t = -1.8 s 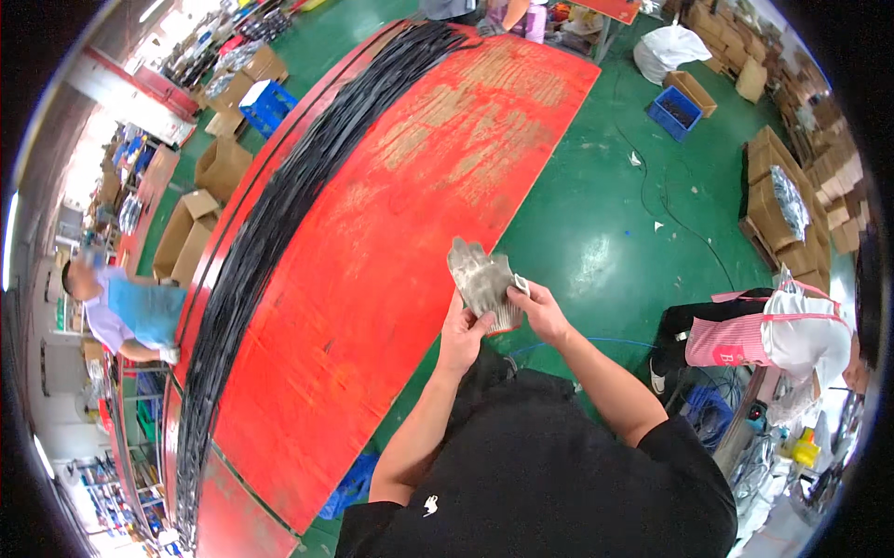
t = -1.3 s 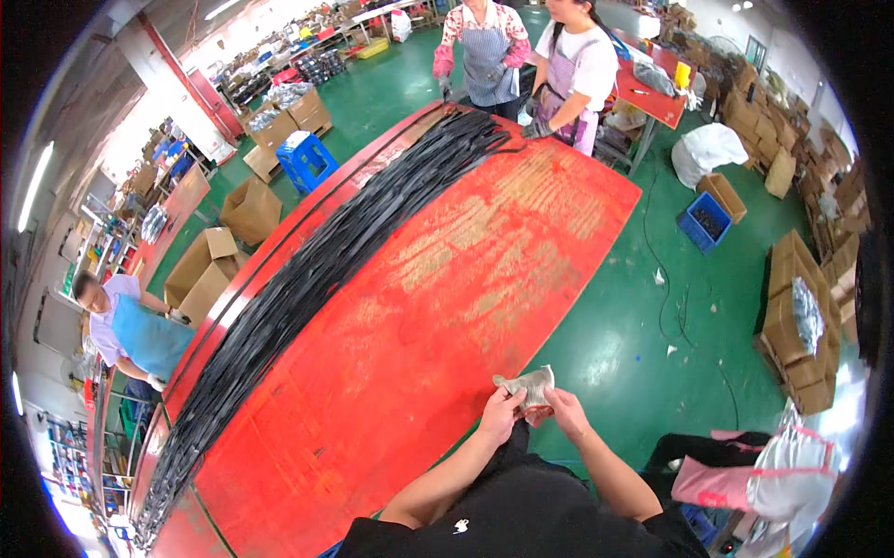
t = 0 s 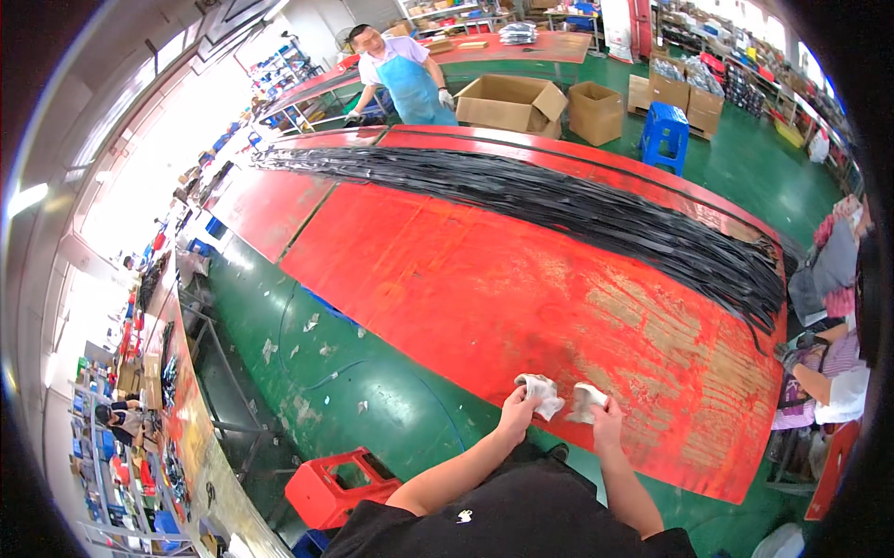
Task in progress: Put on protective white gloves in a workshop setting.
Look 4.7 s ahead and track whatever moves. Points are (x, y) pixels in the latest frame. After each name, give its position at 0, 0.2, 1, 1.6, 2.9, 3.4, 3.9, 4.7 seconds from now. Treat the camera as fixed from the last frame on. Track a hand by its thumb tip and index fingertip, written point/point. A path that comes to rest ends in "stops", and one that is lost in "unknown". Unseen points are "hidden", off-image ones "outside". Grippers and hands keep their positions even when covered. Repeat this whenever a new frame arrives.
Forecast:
white work glove with gray-stained palm: (541, 395) (535, 398) (542, 364) (604, 389) (578, 410) (580, 394) (572, 364) (563, 359)
white work glove with gray-stained palm: (587, 402) (568, 400) (580, 401) hidden (568, 447) (563, 442) (558, 437) hidden
left hand: (539, 396)/(538, 385) (533, 386)/(529, 376) (521, 367)/(546, 341) (587, 399)/(586, 389) (579, 412)/(585, 415) (570, 406)/(571, 418) (573, 348)/(579, 357) (563, 333)/(576, 344)
right hand: (590, 406)/(594, 396) (576, 400)/(584, 385) (585, 407)/(584, 394) (604, 404)/(600, 395) (590, 413)/(582, 415) (580, 410)/(586, 413) (569, 400)/(570, 407) (555, 388)/(564, 393)

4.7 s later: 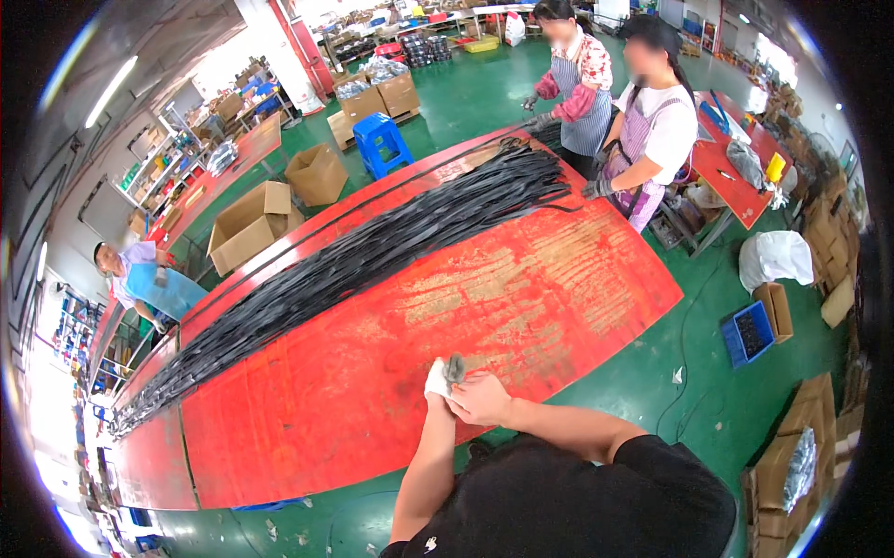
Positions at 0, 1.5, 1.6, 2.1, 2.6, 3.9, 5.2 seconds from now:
white work glove with gray-stained palm: (443, 377) (428, 323) (427, 324) (421, 339) (421, 371) (444, 421) (466, 423)
white work glove with gray-stained palm: hidden hidden hidden (468, 412) (456, 419) (465, 446) (484, 402)
left hand: (428, 359)/(446, 357) (380, 313)/(401, 285) (381, 314)/(399, 285) (366, 325)/(388, 293) (405, 349)/(420, 350) (452, 400)/(458, 407) (463, 379)/(487, 390)
right hand: (451, 402)/(462, 398) (458, 352)/(455, 355) (459, 356)/(460, 350) (455, 383)/(464, 380) (448, 397)/(460, 397) (455, 435)/(461, 429) (483, 399)/(471, 388)

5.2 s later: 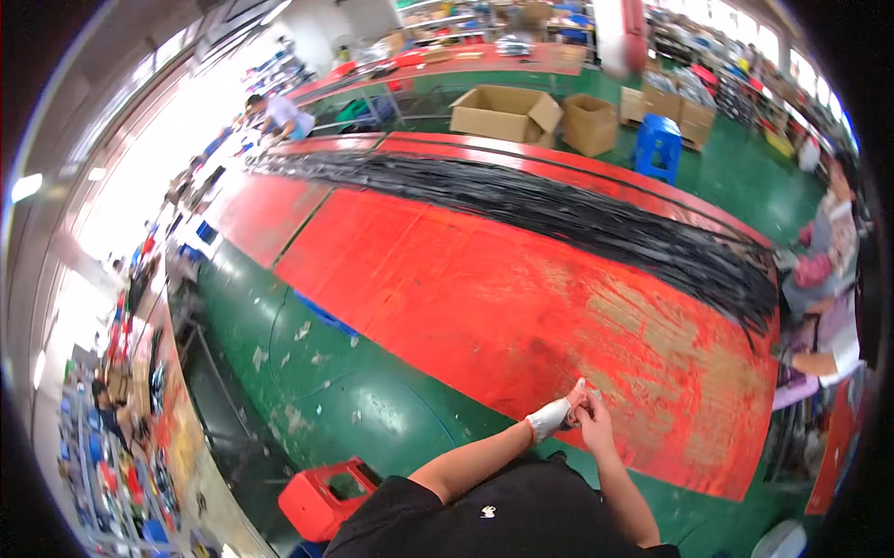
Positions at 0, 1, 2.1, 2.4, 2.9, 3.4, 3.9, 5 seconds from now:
left hand: (584, 384)/(589, 408) (569, 392)/(581, 414) (569, 392)/(582, 416) (567, 394)/(577, 417) (567, 395)/(584, 413) (562, 396)/(574, 413) (584, 409)/(584, 427) (579, 408)/(584, 421)
right hand: (577, 411)/(578, 394) (573, 419)/(567, 404) (565, 415)/(564, 407) (563, 417)/(562, 409) (564, 417)/(563, 412) (571, 414)/(574, 406) (578, 423)/(585, 412) (573, 420)/(575, 411)

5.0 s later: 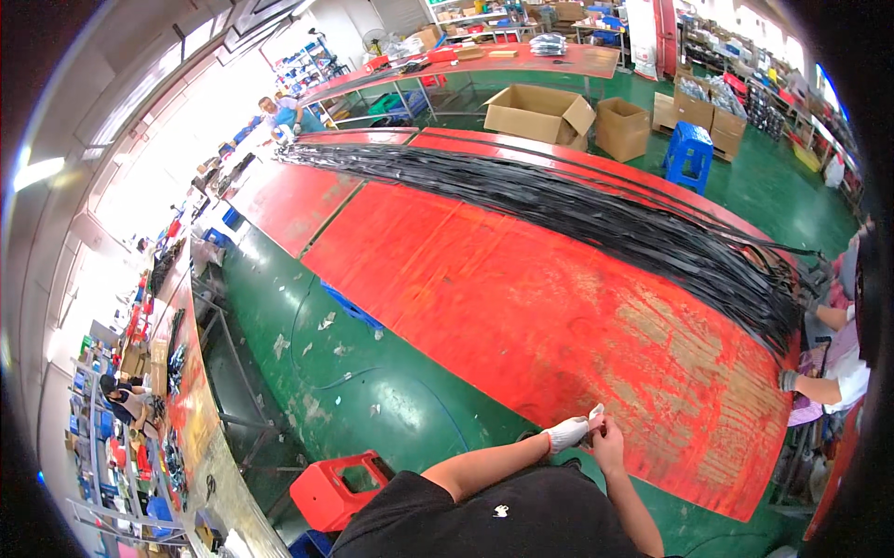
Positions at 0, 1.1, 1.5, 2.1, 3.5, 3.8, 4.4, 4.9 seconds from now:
white work glove with gray-stained palm: (567, 432) (572, 436) (573, 434) (559, 427) (553, 439) (503, 431) (374, 389) (320, 319)
white work glove with gray-stained palm: (595, 418) (600, 425) (600, 422) (602, 416) (578, 417) (515, 402) (373, 360) (326, 296)
left hand: (602, 416)/(604, 430) (605, 425)/(607, 433) (606, 421)/(606, 432) (588, 417)/(578, 424) (573, 425)/(579, 430) (512, 408)/(521, 413) (381, 373)/(380, 377) (326, 303)/(328, 310)
right hand: (594, 428)/(597, 419) (597, 435)/(600, 427) (602, 431)/(606, 425) (597, 428)/(602, 424) (579, 427)/(581, 424) (520, 413)/(515, 413) (383, 363)/(376, 370) (330, 294)/(325, 294)

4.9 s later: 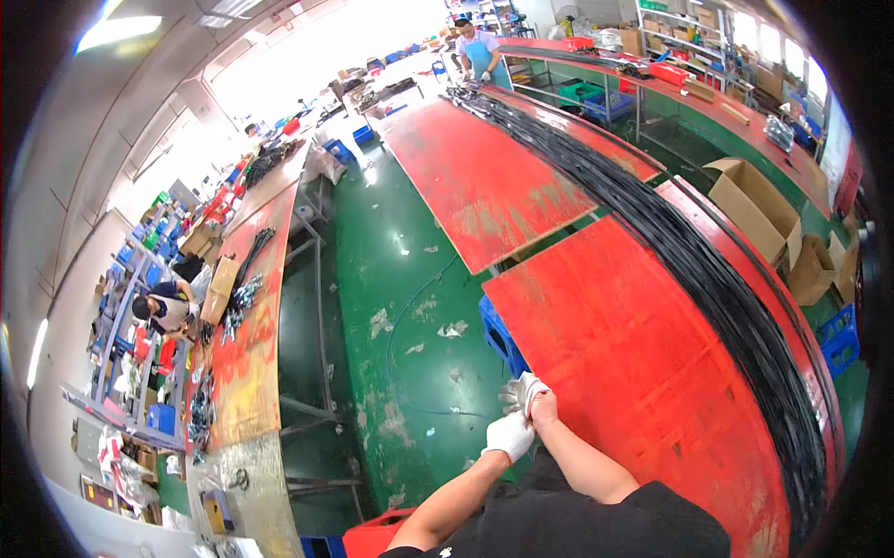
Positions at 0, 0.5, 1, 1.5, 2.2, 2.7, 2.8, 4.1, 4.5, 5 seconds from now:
white work glove with gray-stained palm: (510, 435) (523, 399) (551, 441) (602, 479) (630, 444) (607, 450) (602, 443) (603, 463) (598, 468) (589, 470)
white work glove with gray-stained palm: (524, 393) (558, 372) (601, 436) (656, 478) (688, 454) (663, 440) (654, 436) (625, 473) (623, 476) (613, 483)
left hand: (531, 420)/(525, 424) (542, 399)/(536, 404) (569, 456)/(558, 453) (617, 497)/(615, 487) (655, 449)/(656, 447) (631, 460)/(625, 455) (629, 447)/(624, 443) (615, 479)/(616, 472) (610, 484)/(611, 480) (599, 488)/(602, 485)
right hand: (525, 383)/(516, 378) (572, 357)/(562, 354) (629, 421)/(626, 416) (692, 491)/(691, 458) (715, 467)/(714, 450) (697, 430)/(688, 417) (678, 425)/(670, 417) (633, 458)/(627, 456) (634, 459)/(628, 457) (624, 465)/(619, 462)

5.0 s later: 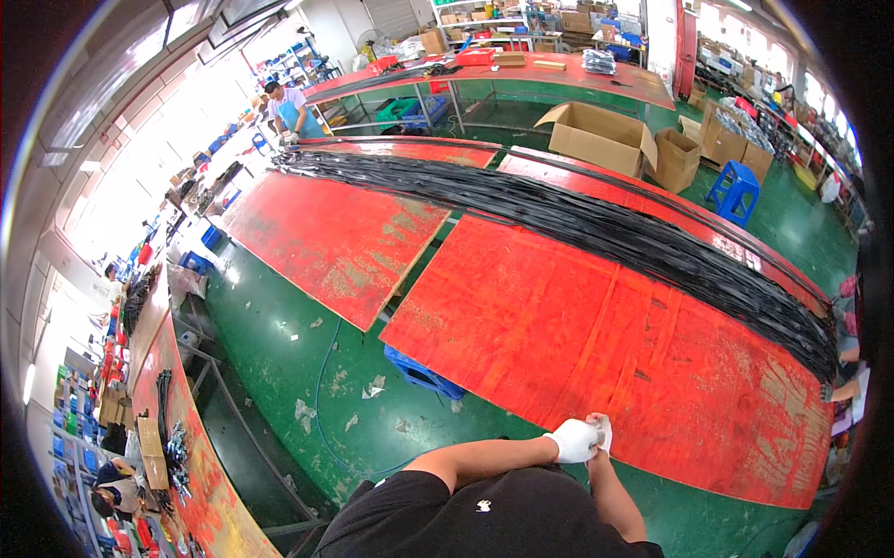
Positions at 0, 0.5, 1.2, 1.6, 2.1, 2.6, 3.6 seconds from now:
white work glove with gray-stained palm: (574, 441) (570, 444) (570, 442) (571, 442) (558, 437) (560, 436) (370, 477)
white work glove with gray-stained palm: (602, 434) (597, 439) (598, 440) (599, 442) (578, 438) (581, 435) (537, 410)
left hand: (594, 449)/(595, 444) (587, 451)/(588, 447) (590, 448)/(590, 443) (591, 449)/(592, 444) (582, 444)/(582, 437) (586, 442)/(586, 435) (376, 454)/(369, 463)
right hand: (601, 415)/(594, 415) (590, 422)/(585, 422) (583, 425)/(580, 423) (584, 426)/(580, 425) (558, 433)/(561, 433) (564, 434)/(565, 434) (510, 417)/(544, 384)

